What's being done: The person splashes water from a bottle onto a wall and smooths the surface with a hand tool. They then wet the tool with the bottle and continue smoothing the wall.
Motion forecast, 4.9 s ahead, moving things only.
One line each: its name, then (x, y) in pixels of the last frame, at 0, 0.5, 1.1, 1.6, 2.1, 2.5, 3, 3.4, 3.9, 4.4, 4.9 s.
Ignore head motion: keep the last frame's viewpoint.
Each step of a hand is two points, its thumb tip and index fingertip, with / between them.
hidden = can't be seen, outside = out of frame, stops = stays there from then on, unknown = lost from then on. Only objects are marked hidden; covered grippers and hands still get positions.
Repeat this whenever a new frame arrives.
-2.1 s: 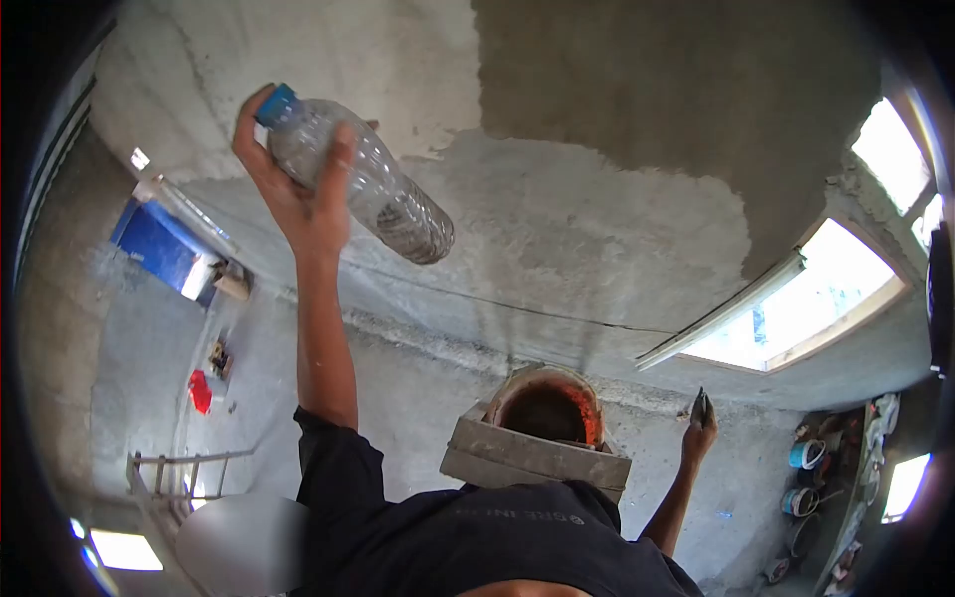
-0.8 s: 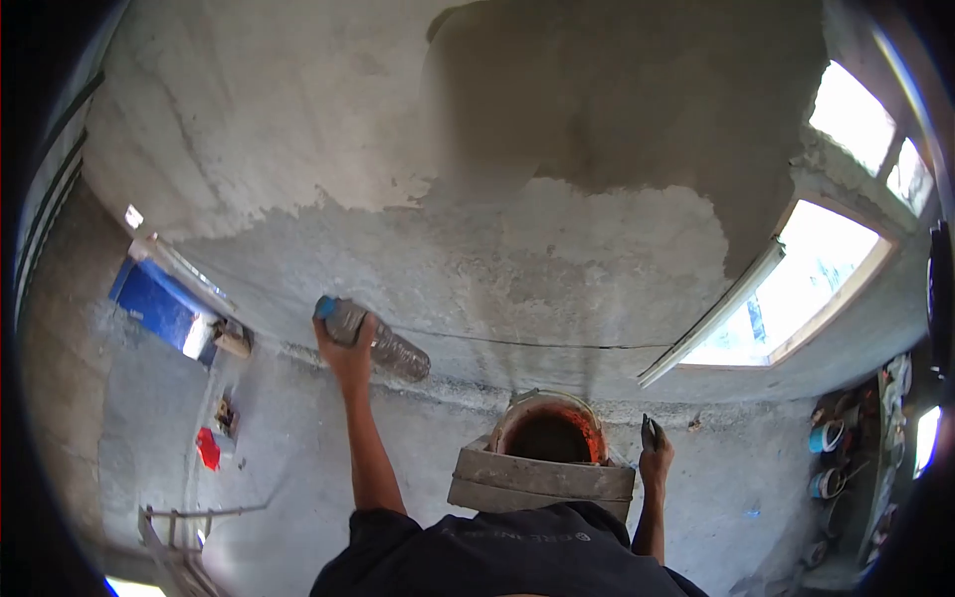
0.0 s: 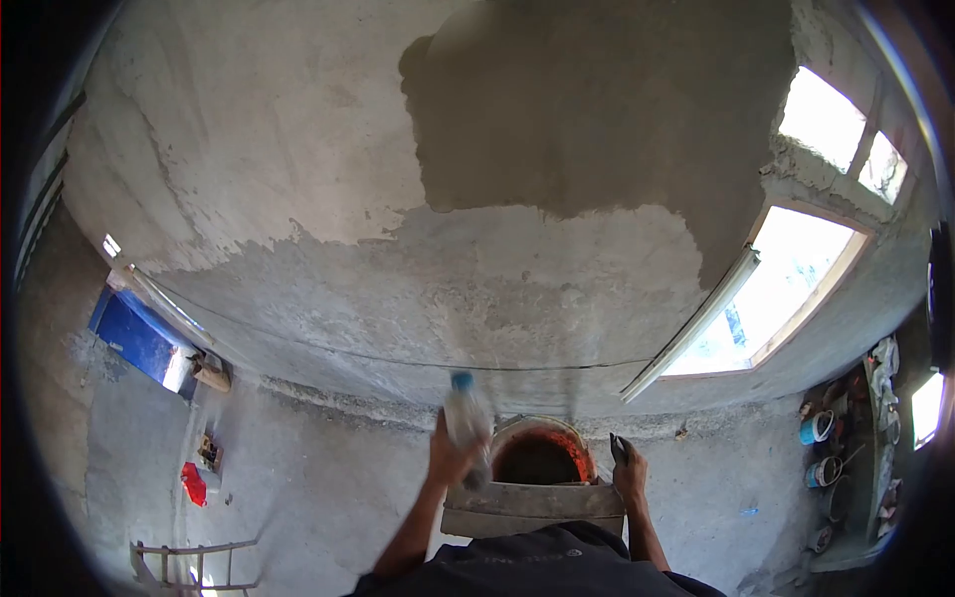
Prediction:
clear plastic bottle with blue cap: (467, 428) (380, 110) (426, 63) (412, 16) (414, 6) (418, 7) (370, 50) (382, 26) (375, 192) (424, 422) (462, 444)
small flat cement-covered smoothing pad: (618, 449) (621, 449) (622, 449) (624, 449) (624, 450) (624, 450) (623, 450) (625, 450) (643, 441) (592, 393) (520, 47)
left hand: (486, 435)/(459, 406) (437, 78)/(413, 97) (473, 64)/(437, 43) (452, 38)/(450, 14) (455, 26)/(455, 14) (449, 22)/(453, 13) (405, 51)/(433, 15) (423, 36)/(448, 7) (398, 185)/(368, 179) (441, 420)/(415, 416) (475, 449)/(446, 431)
right hand: (617, 447)/(620, 439) (622, 448)/(624, 438) (623, 445)/(624, 437) (623, 446)/(625, 438) (623, 446)/(626, 439) (622, 445)/(626, 437) (622, 446)/(625, 438) (624, 445)/(628, 438) (645, 435)/(643, 431) (590, 385)/(589, 380) (526, 72)/(528, 34)

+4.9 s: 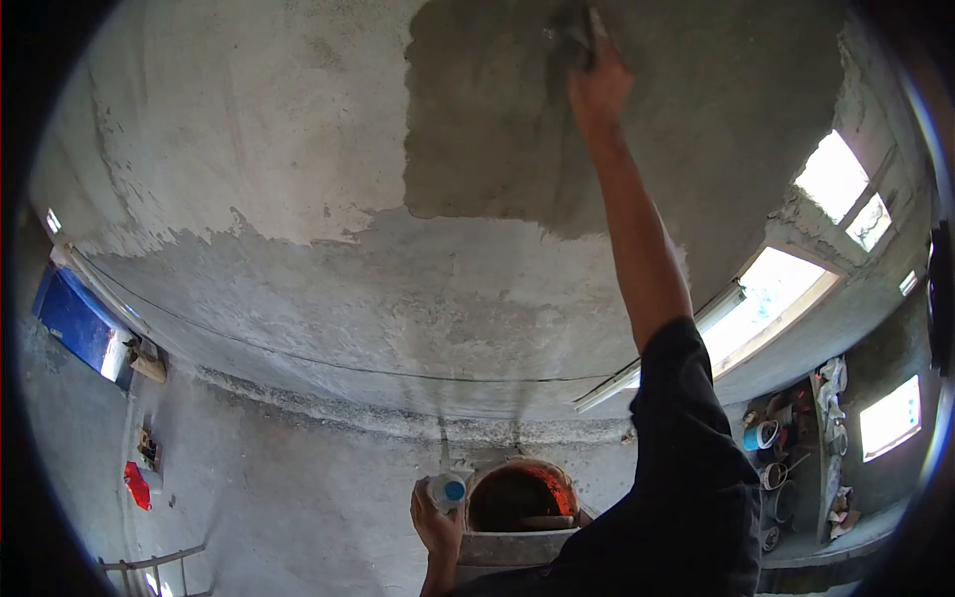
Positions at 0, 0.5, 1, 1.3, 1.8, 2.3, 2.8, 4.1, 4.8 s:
small flat cement-covered smoothing pad: (576, 34) (563, 16) (549, 12) (482, 50) (525, 9) (550, 30) (551, 46) (606, 76) (538, 17)
right hand: (573, 65)/(592, 22) (541, 44)/outside (541, 47)/(545, 10) (481, 86)/(452, 43) (520, 46)/outside (561, 66)/(532, 14) (558, 82)/(537, 31) (585, 81)/(615, 61) (498, 30)/outside

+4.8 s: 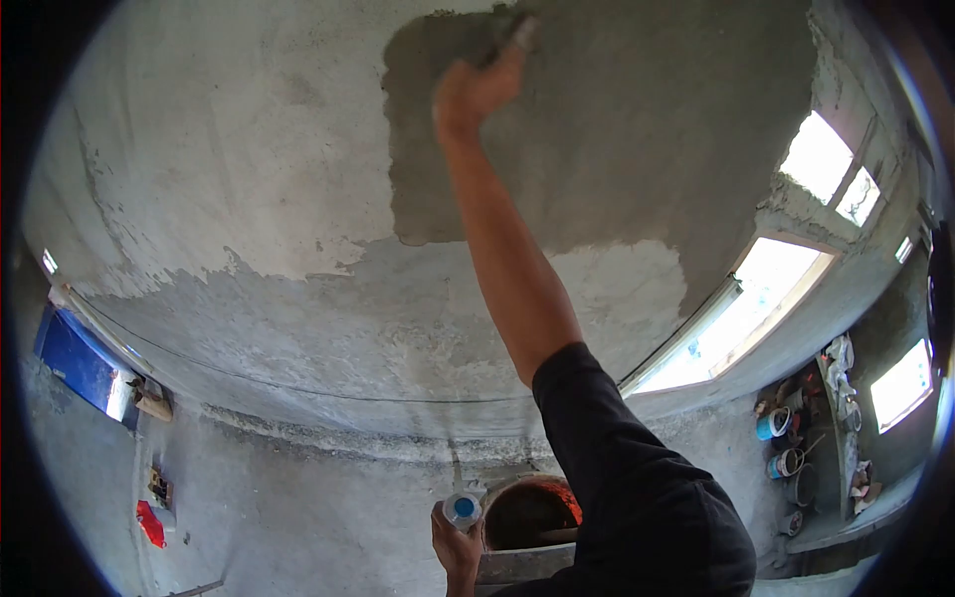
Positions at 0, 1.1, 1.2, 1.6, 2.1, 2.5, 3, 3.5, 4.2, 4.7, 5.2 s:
small flat cement-covered smoothing pad: (507, 36) (522, 62) (543, 78) (518, 35) (560, 49) (496, 89) (492, 101) (499, 135) (547, 75) (548, 119) (544, 114)
right hand: (469, 53)/(520, 17) (498, 79)/(546, 46) (508, 79)/(557, 52) (505, 68)/(540, 25) (544, 81)/(556, 26) (502, 129)/(480, 82) (511, 130)/(478, 98) (512, 171)/(477, 138) (544, 119)/(543, 59) (548, 157)/(548, 104) (551, 150)/(541, 100)

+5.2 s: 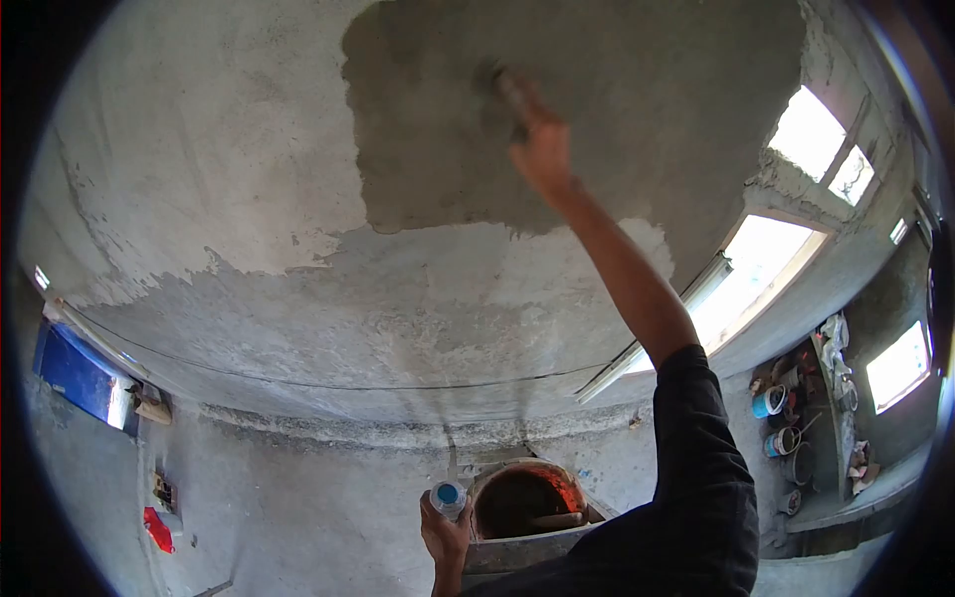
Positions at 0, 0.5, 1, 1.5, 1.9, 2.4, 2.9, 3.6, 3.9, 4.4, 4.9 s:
small flat cement-covered smoothing pad: (510, 93) (484, 101) (550, 85) (486, 128) (458, 104) (501, 66) (486, 59) (484, 56) (484, 54) (475, 83) (443, 95)
right hand: (519, 129)/(505, 78) (495, 141)/(472, 93) (541, 110)/(549, 63) (506, 150)/(474, 109) (475, 130)/(437, 97) (487, 85)/(515, 52) (447, 89)/(493, 44) (436, 85)/(489, 37) (449, 82)/(487, 35) (461, 122)/(458, 72) (436, 123)/(445, 72)

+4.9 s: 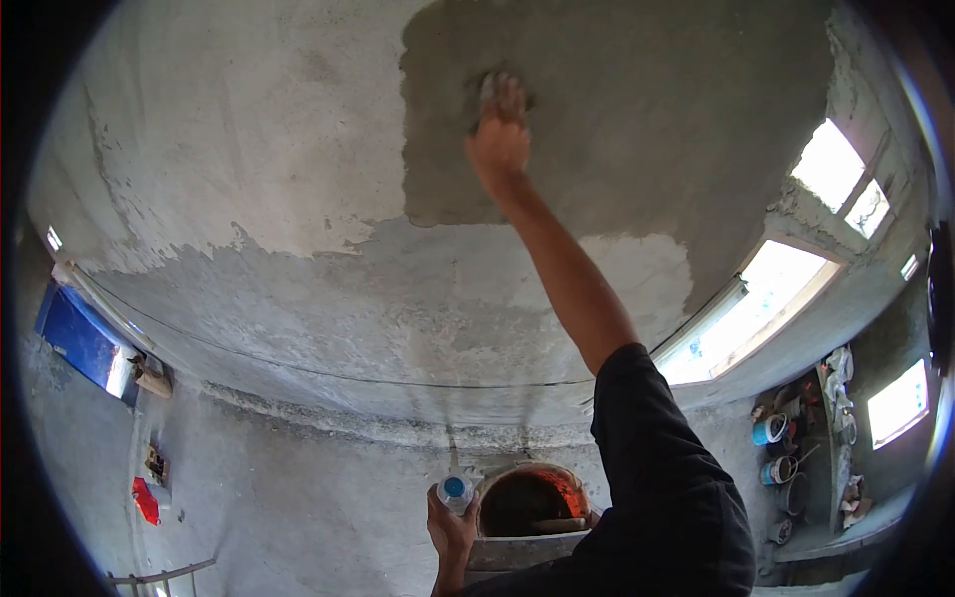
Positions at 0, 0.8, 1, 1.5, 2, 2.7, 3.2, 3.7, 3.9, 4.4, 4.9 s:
small flat cement-covered smoothing pad: (495, 97) (535, 88) (556, 55) (588, 32) (565, 83) (565, 46) (559, 99) (560, 105) (557, 117) (504, 153) (530, 121)
right hand: (485, 123)/(500, 75) (521, 121)/(540, 66) (536, 85)/(552, 34) (570, 61)/(581, 10) (565, 122)/(555, 68) (565, 72)/(555, 21) (573, 120)/(538, 98) (570, 140)/(542, 107) (575, 155)/(544, 110) (536, 176)/(490, 155) (546, 159)/(515, 129)

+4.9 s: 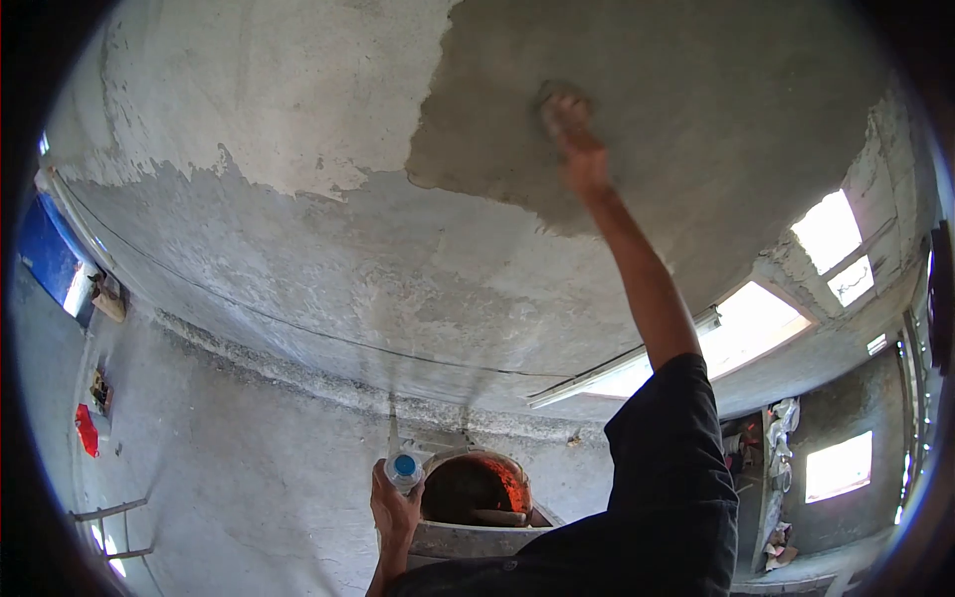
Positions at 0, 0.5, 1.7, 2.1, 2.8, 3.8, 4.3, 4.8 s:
small flat cement-covered smoothing pad: (561, 107) (583, 89) (533, 360) (547, 408) (610, 56) (554, 121) (539, 122) (612, 21)
right hand: (564, 148)/(545, 110) (563, 131)/(564, 85) (555, 357)/(539, 348) (557, 404)/(542, 394) (603, 70)/(605, 30) (573, 150)/(535, 122) (552, 146)/(520, 119) (608, 63)/(600, 5)

